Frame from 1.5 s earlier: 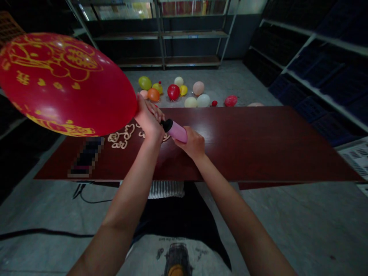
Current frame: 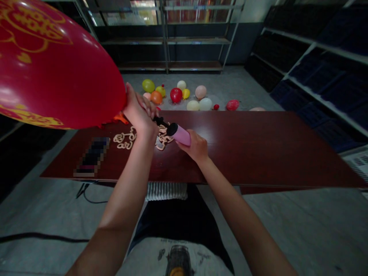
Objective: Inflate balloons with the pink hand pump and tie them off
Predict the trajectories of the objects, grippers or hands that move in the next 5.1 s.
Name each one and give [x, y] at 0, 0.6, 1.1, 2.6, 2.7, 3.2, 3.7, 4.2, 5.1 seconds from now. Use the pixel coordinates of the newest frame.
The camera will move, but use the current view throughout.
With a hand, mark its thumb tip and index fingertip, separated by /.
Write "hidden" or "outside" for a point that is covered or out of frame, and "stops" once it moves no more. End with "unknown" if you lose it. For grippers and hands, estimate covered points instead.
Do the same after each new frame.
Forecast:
red balloon with gold print: [55, 67] [67, 107] [19, 126] [43, 122] [34, 125] outside [58, 115] [69, 117] outside
pink hand pump: [181, 135] [175, 138] [174, 142] [174, 141] [174, 142] [172, 145] [176, 139] [174, 139] [167, 144]
left hand: [126, 83]/[138, 105] [129, 103]/[142, 121] [99, 115]/[112, 131] [120, 112]/[132, 131] [111, 112]/[126, 133] [82, 120]/[95, 139] [121, 107]/[134, 125] [123, 108]/[140, 127] [52, 126]/[74, 144]
right hand: [177, 141]/[185, 132] [173, 145]/[180, 135] [172, 148]/[178, 137] [172, 147]/[179, 137] [173, 148]/[179, 138] [172, 150]/[177, 139] [176, 144]/[182, 136] [174, 145]/[180, 136] [172, 149]/[171, 139]

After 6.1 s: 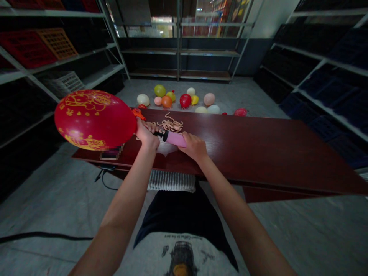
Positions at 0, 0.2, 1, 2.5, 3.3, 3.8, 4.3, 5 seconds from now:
red balloon with gold print: [95, 120] [78, 121] [80, 107] [49, 112] [98, 106] [58, 119] [59, 109] [100, 105]
left hand: [139, 117]/[144, 128] [126, 116]/[132, 127] [117, 105]/[125, 116] [99, 107]/[112, 120] [144, 109]/[152, 122] [117, 113]/[126, 125] [117, 106]/[128, 119] [142, 106]/[153, 121]

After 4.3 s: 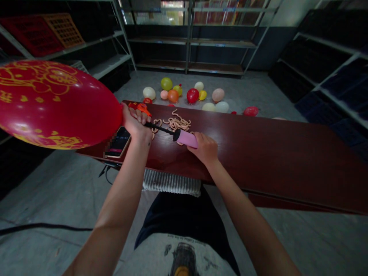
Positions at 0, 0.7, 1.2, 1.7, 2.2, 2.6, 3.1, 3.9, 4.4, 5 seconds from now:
red balloon with gold print: [57, 105] [102, 101] [86, 112] [54, 105] [98, 102] [98, 101] [75, 102] [104, 94] [83, 89] [59, 100]
left hand: [122, 102]/[133, 117] [149, 103]/[160, 120] [141, 107]/[150, 123] [124, 103]/[134, 120] [150, 103]/[159, 121] [151, 102]/[159, 121] [141, 105]/[149, 122] [157, 102]/[164, 118] [148, 98]/[156, 118] [134, 103]/[144, 120]

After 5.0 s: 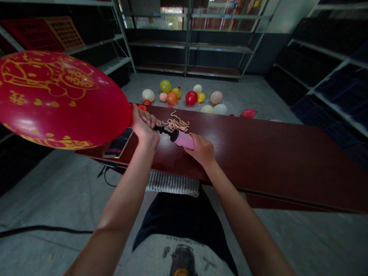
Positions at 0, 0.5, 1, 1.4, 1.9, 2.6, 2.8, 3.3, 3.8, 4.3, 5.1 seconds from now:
red balloon with gold print: [62, 100] [103, 98] [93, 99] [75, 101] [103, 102] [76, 105] [49, 106] [83, 89] [101, 99] [26, 102] [108, 86]
pink hand pump: [184, 140] [187, 137] [184, 138] [183, 139] [186, 138] [183, 139] [182, 140] [187, 137] [185, 136] [178, 141] [189, 133]
left hand: [134, 104]/[143, 121] [155, 104]/[161, 120] [150, 103]/[157, 122] [140, 103]/[149, 122] [151, 103]/[160, 122] [133, 106]/[141, 120] [116, 105]/[123, 119] [138, 99]/[146, 114] [148, 103]/[158, 117] [102, 101]/[108, 114] [162, 99]/[168, 111]

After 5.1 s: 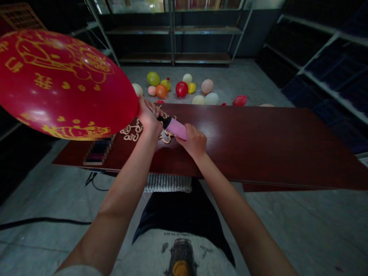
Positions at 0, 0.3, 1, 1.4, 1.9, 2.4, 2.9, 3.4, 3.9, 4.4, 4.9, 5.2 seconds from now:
red balloon with gold print: [66, 86] [42, 84] outside [89, 65] [38, 80] outside [82, 62] [48, 82] outside [54, 61] [74, 57] [23, 64]
pink hand pump: [177, 129] [171, 132] [173, 133] [180, 127] [171, 131] [169, 136] [177, 130] [172, 131] [170, 136] [176, 129] [174, 127] [171, 130]
left hand: [140, 95]/[148, 108] [123, 99]/[128, 111] [70, 78]/[84, 95] [146, 82]/[153, 99] [125, 95]/[129, 108] [67, 78]/[70, 98] [138, 85]/[142, 103] [134, 97]/[137, 110] [73, 86]/[76, 104] [110, 57]/[123, 84] [143, 87]/[146, 102] [117, 87]/[120, 103]
right hand: [177, 135]/[184, 127] [173, 138]/[179, 130] [173, 139]/[179, 130] [175, 133]/[185, 127] [171, 138]/[179, 129] [169, 143]/[175, 133] [174, 136]/[182, 128] [175, 137]/[180, 129] [173, 142]/[175, 133] [176, 136]/[181, 127] [176, 135]/[182, 127] [174, 137]/[178, 129]

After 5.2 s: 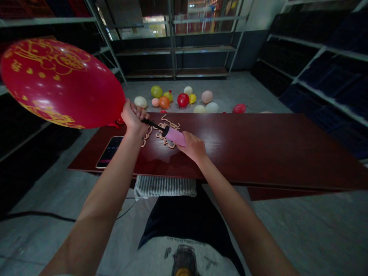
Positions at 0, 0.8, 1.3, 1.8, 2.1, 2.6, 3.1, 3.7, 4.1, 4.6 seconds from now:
red balloon with gold print: [63, 84] [88, 62] [126, 51] [54, 90] outside [36, 80] [99, 71] [49, 113] [22, 99] [111, 72]
pink hand pump: [175, 136] [183, 133] [186, 129] [175, 137] [177, 141] [187, 131] [190, 127] [179, 136] [182, 135] [189, 129]
left hand: [129, 100]/[132, 112] [135, 61]/[145, 85] [171, 81]/[173, 98] [130, 102]/[134, 116] [97, 99]/[104, 117] [127, 85]/[135, 101] [164, 90]/[170, 105] [120, 111]/[123, 121] [106, 97]/[116, 111] [165, 93]/[170, 107]
right hand: [178, 143]/[181, 135] [181, 139]/[187, 133] [183, 136]/[190, 131] [178, 144]/[181, 135] [179, 146]/[181, 137] [187, 137]/[190, 126] [189, 133]/[194, 126] [184, 141]/[184, 132] [184, 140]/[186, 132] [189, 134]/[194, 128]

